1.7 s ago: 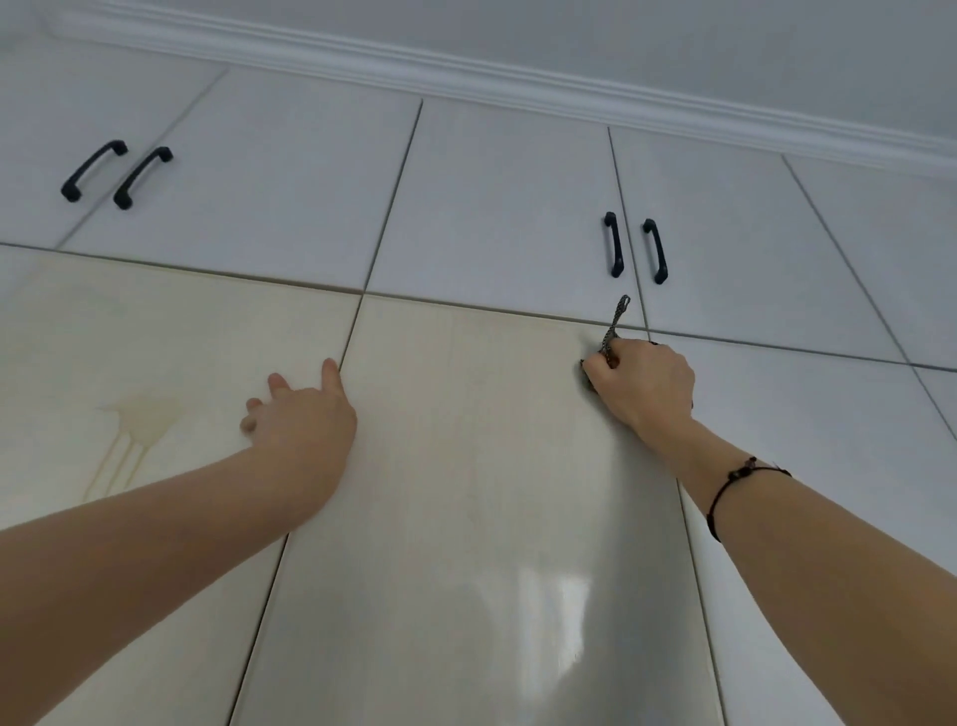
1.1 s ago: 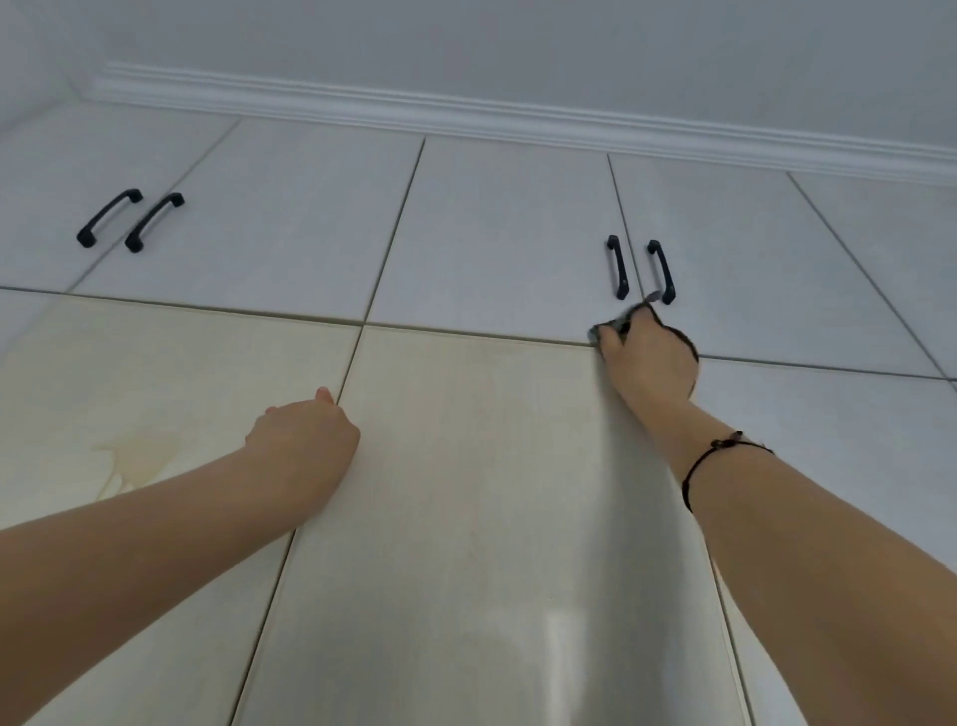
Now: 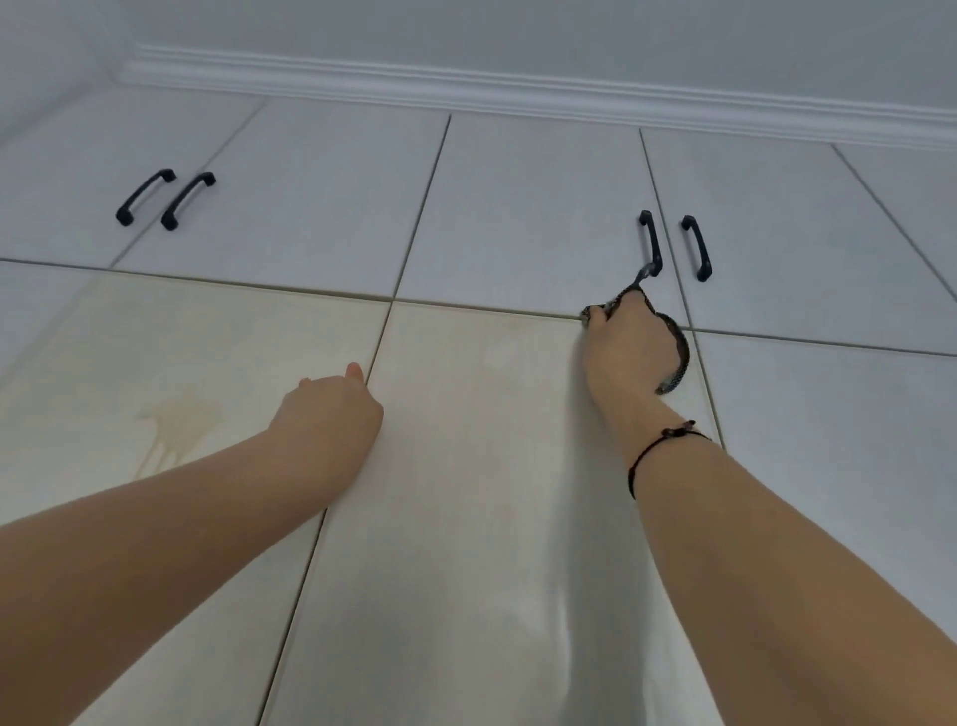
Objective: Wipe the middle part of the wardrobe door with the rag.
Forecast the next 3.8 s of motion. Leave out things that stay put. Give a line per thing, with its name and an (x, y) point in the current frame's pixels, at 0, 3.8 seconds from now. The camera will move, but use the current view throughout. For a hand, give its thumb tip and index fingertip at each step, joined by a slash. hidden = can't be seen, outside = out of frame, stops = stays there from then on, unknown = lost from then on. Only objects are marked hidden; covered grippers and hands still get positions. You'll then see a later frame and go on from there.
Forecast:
grey-green cleaning rag: (646, 317) (417, 265)
left hand: (329, 410)/(346, 359) (338, 402)/(354, 340)
right hand: (605, 307)/(619, 321) (405, 272)/(419, 278)

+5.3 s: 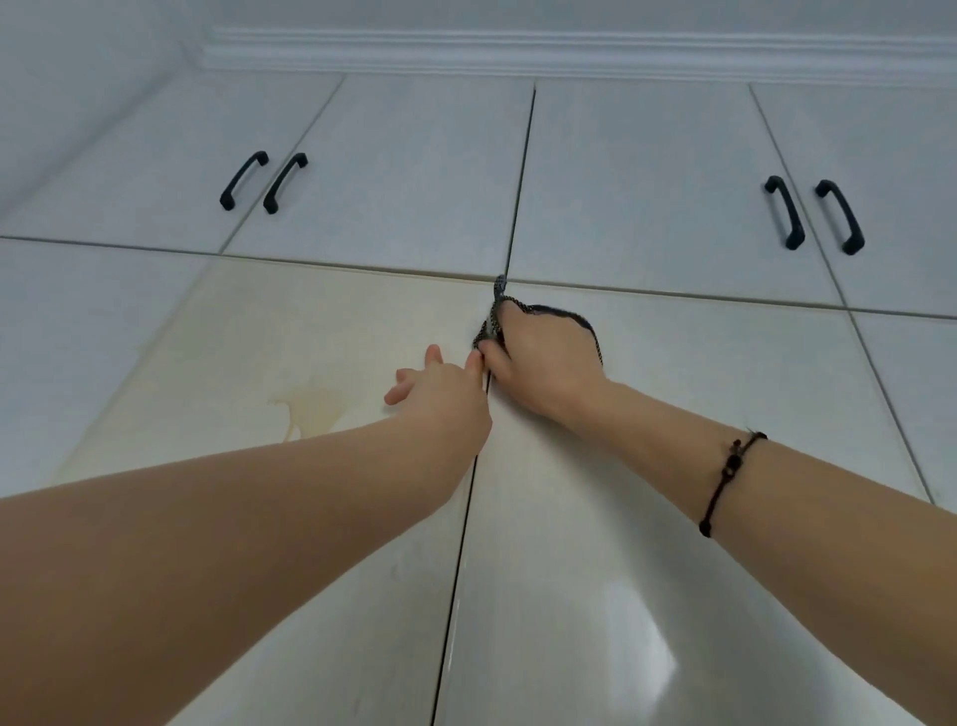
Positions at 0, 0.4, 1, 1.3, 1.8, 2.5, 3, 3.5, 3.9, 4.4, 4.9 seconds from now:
grey-green cleaning rag: (516, 314) (519, 290) (510, 325) (509, 384) (784, 290) (709, 300) (532, 597) (815, 461) (718, 576) (681, 313) (573, 297)
left hand: (450, 391)/(471, 330) (441, 403)/(462, 324) (452, 395)/(462, 349) (447, 396)/(451, 356) (434, 415)/(466, 347) (431, 418)/(459, 337) (422, 440)/(461, 344) (429, 424)/(461, 342) (443, 491)/(464, 418) (434, 507)/(459, 424) (418, 497)/(461, 423)
right hand: (493, 327)/(515, 330) (507, 306)/(524, 309) (502, 337)/(520, 341) (481, 409)/(508, 407) (740, 284)/(752, 304) (653, 285)/(661, 295) (494, 627)/(528, 637) (738, 440)/(751, 476) (691, 608)/(722, 606) (606, 339)/(631, 347) (503, 300)/(516, 299)

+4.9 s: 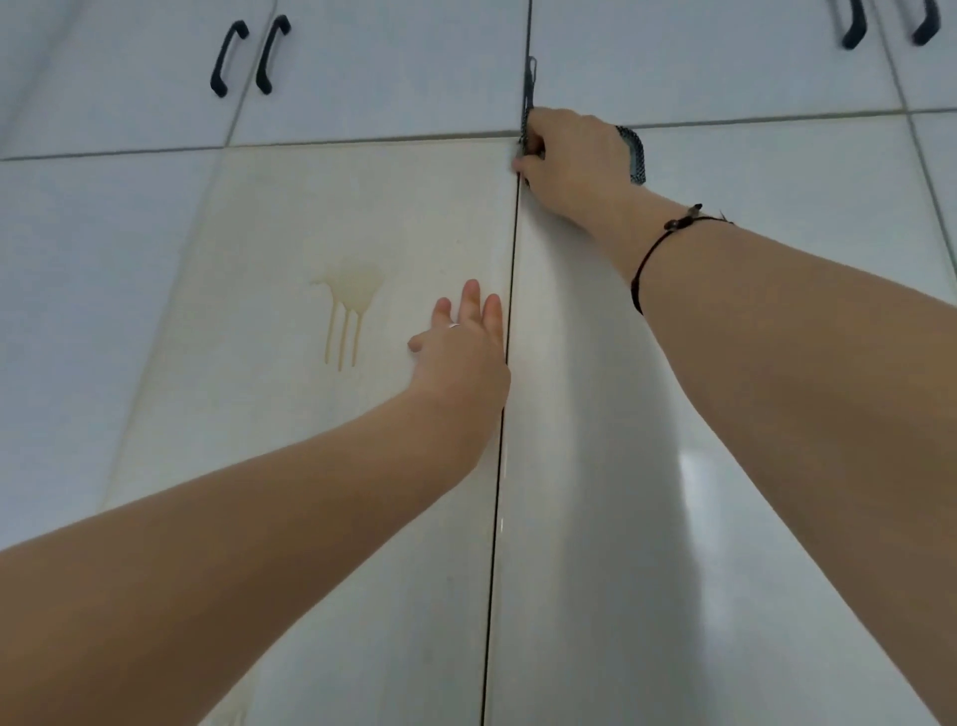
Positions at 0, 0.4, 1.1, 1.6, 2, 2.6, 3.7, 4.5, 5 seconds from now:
grey-green cleaning rag: (598, 142) (579, 323) (580, 310) (913, 321) (837, 470) outside outside (589, 460) (529, 484)
left hand: (461, 353)/(494, 283) (427, 391)/(481, 294) (425, 387)/(477, 298) (435, 404)/(466, 301) (442, 408)/(471, 306) (462, 522)/(477, 425) (433, 575)/(482, 445) (387, 574)/(482, 457) (358, 546)/(471, 455)
right hand: (524, 156)/(537, 154) (501, 330)/(516, 331) (509, 318)/(520, 322) (826, 310)/(843, 326) (779, 492)/(802, 504) outside outside (503, 462)/(513, 447) (465, 538)/(460, 509)

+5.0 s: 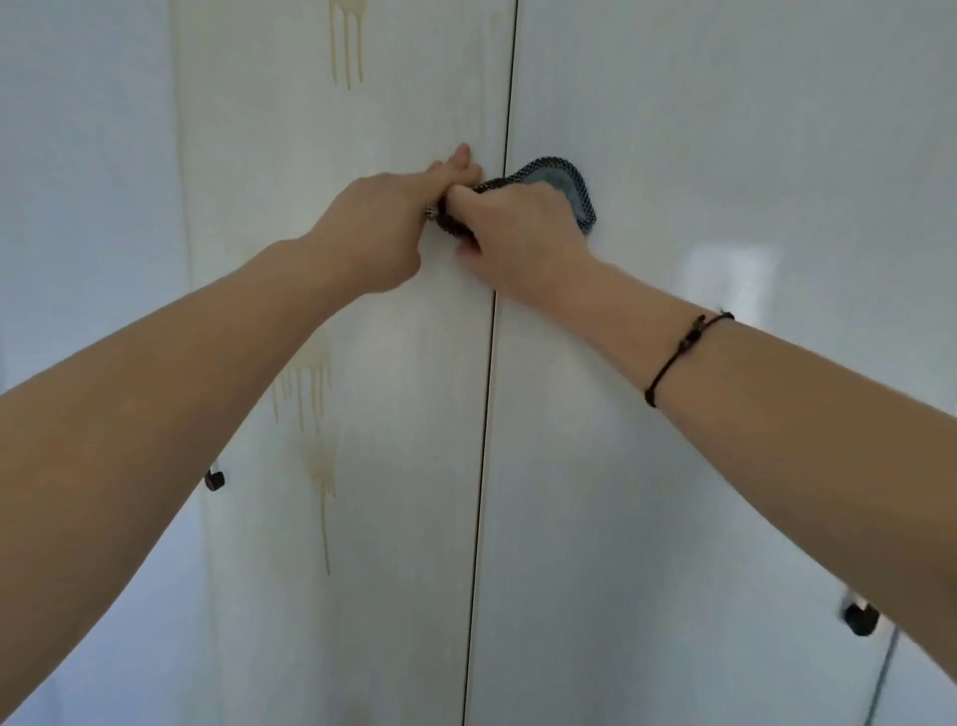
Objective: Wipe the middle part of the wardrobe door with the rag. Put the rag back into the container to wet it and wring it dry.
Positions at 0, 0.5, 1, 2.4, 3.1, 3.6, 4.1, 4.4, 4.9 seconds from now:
grey-green cleaning rag: (531, 187) (717, 295) (826, 346) outside hidden hidden hidden hidden hidden
left hand: (385, 239)/(476, 160) (437, 294)/(489, 190) (455, 334)/(490, 231) outside unknown
right hand: (474, 236)/(469, 214) (641, 340)/(659, 335) (783, 378)/(812, 385) outside unknown

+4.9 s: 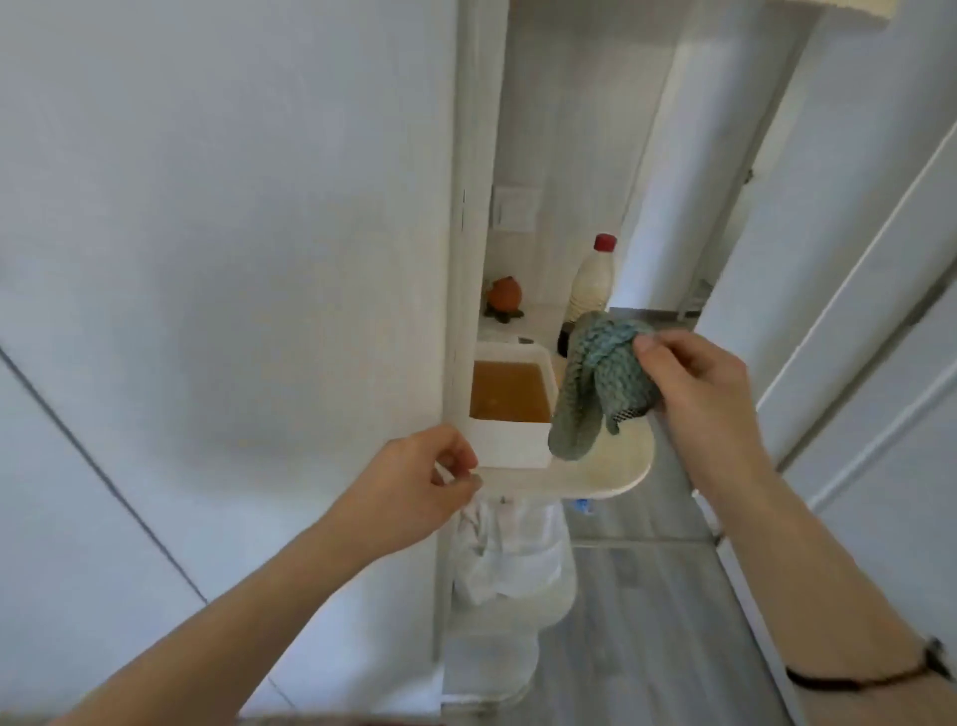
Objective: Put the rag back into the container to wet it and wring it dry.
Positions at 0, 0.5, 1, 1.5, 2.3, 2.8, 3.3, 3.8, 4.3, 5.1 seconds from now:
grey-green cleaning rag: (601, 377) (507, 380) (485, 397) (509, 332) (499, 388) (495, 343) (509, 336) (506, 379) (500, 391) (500, 385)
left hand: (481, 476)/(477, 470) (514, 479)/(520, 467) (537, 395)/(529, 361) (514, 382)/(478, 356) (509, 412)/(477, 388) (497, 361)/(484, 353) (506, 334)/(504, 330) (501, 379)/(503, 386) (496, 404)/(483, 400) (489, 404)/(479, 398)
right hand: (639, 342)/(626, 362) (518, 372)/(500, 359) (502, 419)/(479, 407) (504, 304)/(510, 299) (500, 383)/(488, 387) (506, 316)/(494, 324) (481, 319)/(481, 343) (481, 369)/(477, 369) (500, 390)/(493, 384) (502, 378)/(511, 367)

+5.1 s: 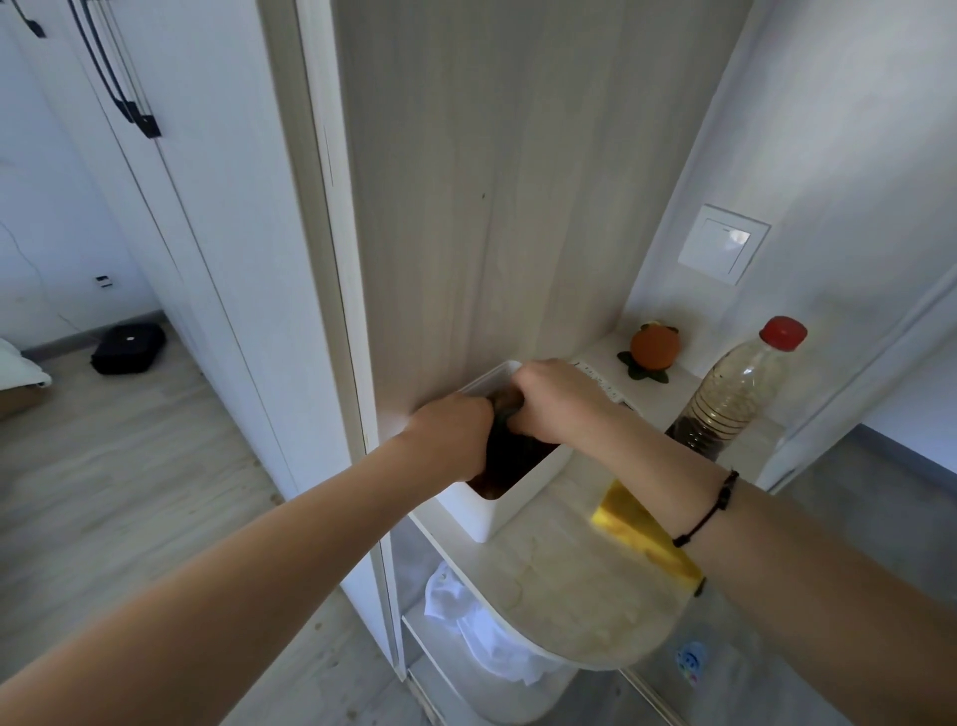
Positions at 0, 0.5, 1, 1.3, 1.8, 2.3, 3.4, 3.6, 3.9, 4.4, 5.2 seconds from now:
grey-green cleaning rag: (505, 427) (517, 408) (520, 395) (496, 429) (519, 346) (510, 366) (517, 387) (534, 417) (497, 407) (508, 387) (488, 402)
left hand: (477, 436)/(482, 424) (482, 452)/(480, 438) (478, 423)/(486, 402) (486, 451)/(484, 434) (527, 427)/(501, 402) (484, 360)/(497, 338) (469, 404)/(499, 384) (468, 408)/(504, 379) (487, 394)/(488, 389) (481, 388)/(486, 388) (440, 402)/(455, 402)
right hand: (515, 422)/(524, 415) (525, 381)/(535, 373) (535, 366)/(537, 355) (505, 426)/(500, 412) (516, 323)/(527, 312) (517, 401)/(501, 366) (487, 425)/(491, 403) (521, 430)/(518, 417) (488, 452)/(496, 424) (482, 426)/(481, 414) (461, 410)/(490, 422)

